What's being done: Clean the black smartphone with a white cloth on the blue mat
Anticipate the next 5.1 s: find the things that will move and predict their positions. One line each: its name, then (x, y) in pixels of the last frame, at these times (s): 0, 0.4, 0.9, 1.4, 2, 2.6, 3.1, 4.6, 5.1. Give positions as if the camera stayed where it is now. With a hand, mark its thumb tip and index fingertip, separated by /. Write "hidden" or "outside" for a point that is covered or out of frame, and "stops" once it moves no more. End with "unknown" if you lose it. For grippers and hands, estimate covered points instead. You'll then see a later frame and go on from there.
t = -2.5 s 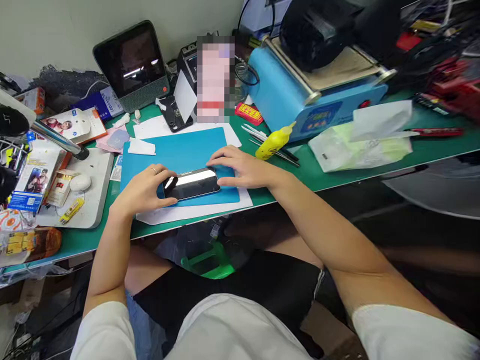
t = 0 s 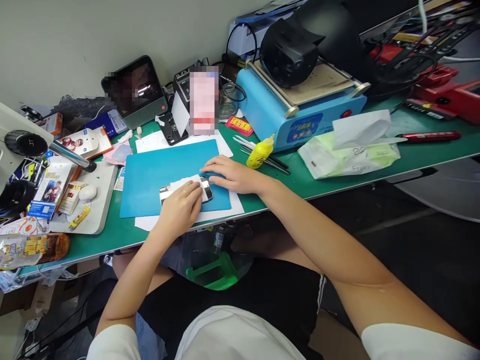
black smartphone: (186, 194) (186, 194) (186, 194) (185, 195) (186, 196) (189, 193) (173, 177) (169, 176) (169, 176)
white cloth: (187, 187) (192, 184) (191, 184) (193, 181) (190, 181) (184, 183) (170, 171) (169, 170) (167, 168)
left hand: (201, 198)/(206, 193) (216, 199)/(208, 181) (214, 200)/(210, 179) (213, 198)/(208, 181) (212, 194)/(204, 178) (196, 207)/(193, 184) (174, 189)/(176, 171) (170, 184)/(177, 172) (168, 179)/(172, 168)
right hand: (209, 180)/(197, 174) (209, 177)/(197, 174) (208, 178)/(196, 175) (209, 176)/(196, 173) (209, 176)/(197, 173) (210, 207)/(195, 175) (189, 183)/(177, 165) (179, 189)/(172, 161) (177, 187)/(174, 162)

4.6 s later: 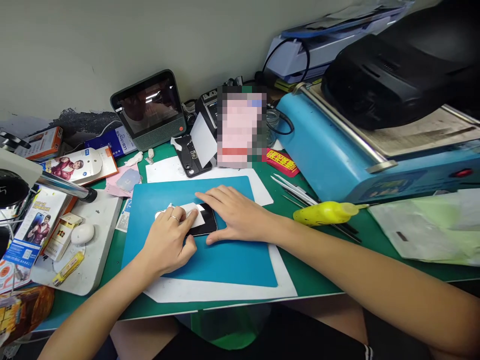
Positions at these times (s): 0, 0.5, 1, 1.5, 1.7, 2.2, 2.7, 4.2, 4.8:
left hand: (189, 232)/(197, 212) (184, 222)/(189, 204) (188, 226)/(196, 210) (187, 224)/(197, 207) (190, 227)/(198, 209) (186, 223)/(193, 205) (189, 227)/(197, 209) (202, 231)/(203, 208) (199, 229)/(199, 210)
right hand: (203, 245)/(191, 198) (200, 242)/(193, 199) (200, 240)/(193, 198) (196, 236)/(193, 196) (196, 235)/(193, 196) (196, 235)/(192, 197) (198, 240)/(191, 197) (205, 200)/(195, 199) (204, 198)/(195, 197)

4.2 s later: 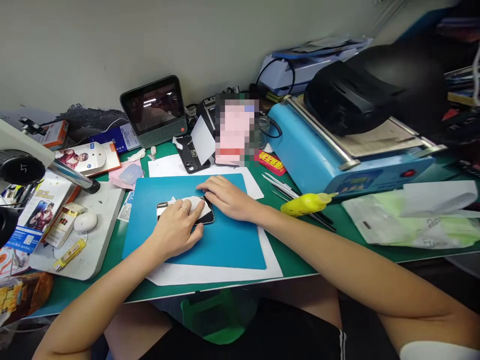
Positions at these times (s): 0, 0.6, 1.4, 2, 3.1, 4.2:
left hand: (201, 221)/(202, 201) (198, 219)/(198, 203) (212, 234)/(209, 212) (199, 216)/(195, 200) (195, 223)/(190, 204) (187, 218)/(196, 203)
right hand: (204, 193)/(195, 192) (203, 191)/(194, 190) (203, 189)/(193, 189) (203, 190)/(194, 189) (204, 224)/(197, 198) (203, 223)/(197, 196)

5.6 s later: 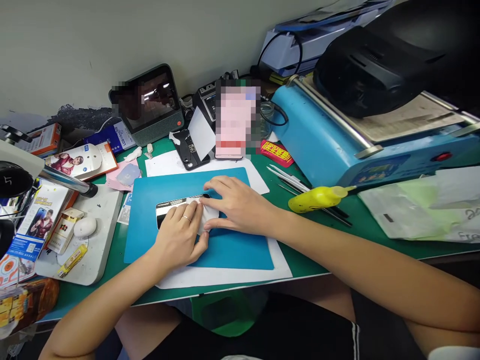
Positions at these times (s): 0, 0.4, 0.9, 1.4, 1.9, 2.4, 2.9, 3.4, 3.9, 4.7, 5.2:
white cloth: (204, 213) (206, 215) (202, 210) (208, 216) (203, 210) (208, 218) (203, 211) (206, 215) (205, 217) (190, 219) (192, 220)
left hand: (207, 230)/(204, 206) (205, 234)/(204, 205) (205, 235)/(202, 204) (208, 239)/(206, 206) (207, 236)/(205, 203) (210, 240)/(206, 203) (210, 236)/(201, 202) (212, 237)/(202, 204) (206, 236)/(201, 203) (202, 241)/(182, 214) (202, 239)/(186, 213)
right hand: (202, 227)/(199, 201) (199, 228)/(199, 201) (196, 231)/(197, 200) (196, 234)/(200, 206) (194, 234)/(198, 203) (195, 236)/(199, 206) (195, 231)/(197, 202) (195, 235)/(197, 202) (196, 239)/(197, 200) (201, 233)/(195, 202) (201, 239)/(194, 196)

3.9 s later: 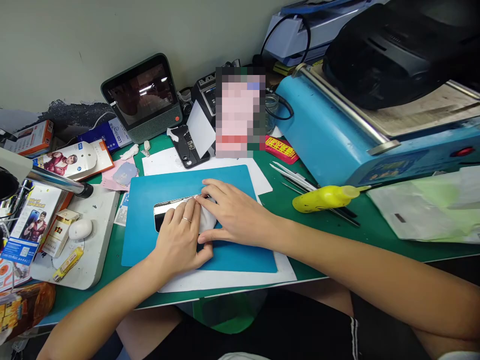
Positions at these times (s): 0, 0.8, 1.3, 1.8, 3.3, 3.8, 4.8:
white cloth: (205, 218) (190, 220) (191, 221) (193, 222) (167, 223) (191, 219) (193, 209)
left hand: (207, 238)/(201, 203) (202, 243)/(181, 215) (202, 241)/(185, 214) (204, 244)/(189, 217) (186, 248)/(165, 219) (212, 249)/(193, 215) (228, 246)/(202, 204)
right hand: (196, 242)/(196, 200) (201, 235)/(195, 202) (201, 241)/(193, 196) (202, 242)/(192, 191) (204, 243)/(193, 193) (216, 213)/(197, 196) (216, 203)/(193, 197)

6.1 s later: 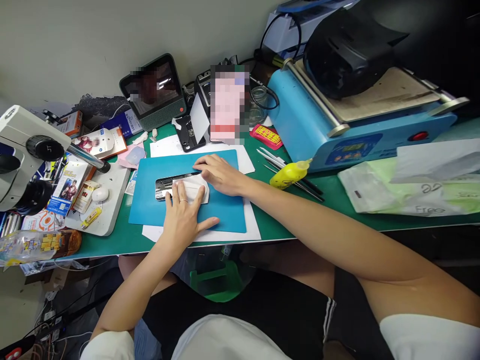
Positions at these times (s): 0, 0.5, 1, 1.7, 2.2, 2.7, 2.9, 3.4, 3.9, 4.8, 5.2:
white cloth: (193, 189) (185, 192) (177, 184) (193, 185) (194, 186) (195, 185) (193, 189) (194, 185) (193, 182) (198, 184) (194, 178)
left hand: (216, 219)/(200, 188) (206, 216)/(192, 189) (196, 203)/(180, 182) (200, 196)/(193, 181) (199, 198)/(195, 182) (195, 196)/(195, 184) (195, 202)/(197, 185) (198, 201)/(195, 182) (197, 199)/(194, 182) (205, 206)/(199, 183) (210, 199)/(208, 177)
right hand: (201, 173)/(188, 173) (201, 171)/(187, 176) (201, 172)/(188, 174) (204, 172)/(185, 173) (192, 176)/(189, 175) (200, 196)/(191, 175) stops

